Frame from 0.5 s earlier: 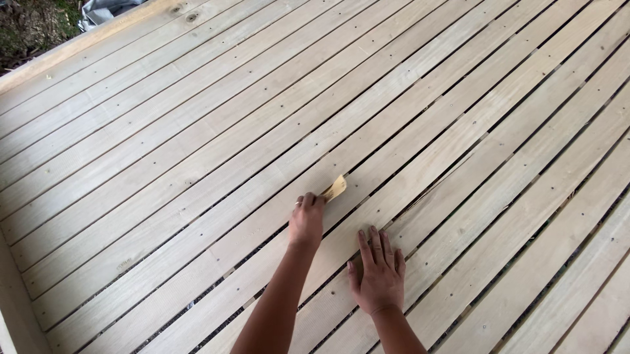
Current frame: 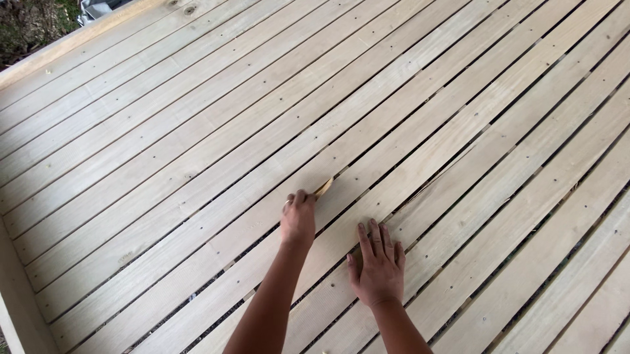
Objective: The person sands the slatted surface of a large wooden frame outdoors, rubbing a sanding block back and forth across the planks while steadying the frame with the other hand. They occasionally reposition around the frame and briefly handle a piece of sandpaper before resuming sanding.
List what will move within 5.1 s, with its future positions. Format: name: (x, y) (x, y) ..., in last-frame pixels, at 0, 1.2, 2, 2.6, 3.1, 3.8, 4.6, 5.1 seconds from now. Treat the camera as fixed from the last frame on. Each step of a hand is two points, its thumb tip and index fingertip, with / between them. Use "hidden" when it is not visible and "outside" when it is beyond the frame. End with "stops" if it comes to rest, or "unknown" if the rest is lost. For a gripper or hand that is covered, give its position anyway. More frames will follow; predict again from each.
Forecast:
yellow sandpaper sheet: (323, 188) (300, 205) (324, 190) (327, 187) (324, 185) (327, 185) (304, 194) (302, 184)
left hand: (310, 210)/(315, 198) (282, 228)/(293, 212) (308, 209)/(316, 200) (313, 207)/(319, 197) (309, 208)/(316, 199) (309, 208)/(316, 200) (290, 223)/(296, 196) (301, 201)/(297, 176)

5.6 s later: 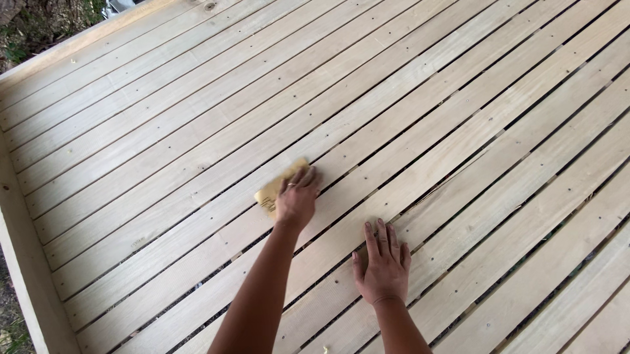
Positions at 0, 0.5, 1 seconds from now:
left hand: (307, 194)/(325, 173) (321, 187)/(333, 185) (322, 184)/(327, 183)

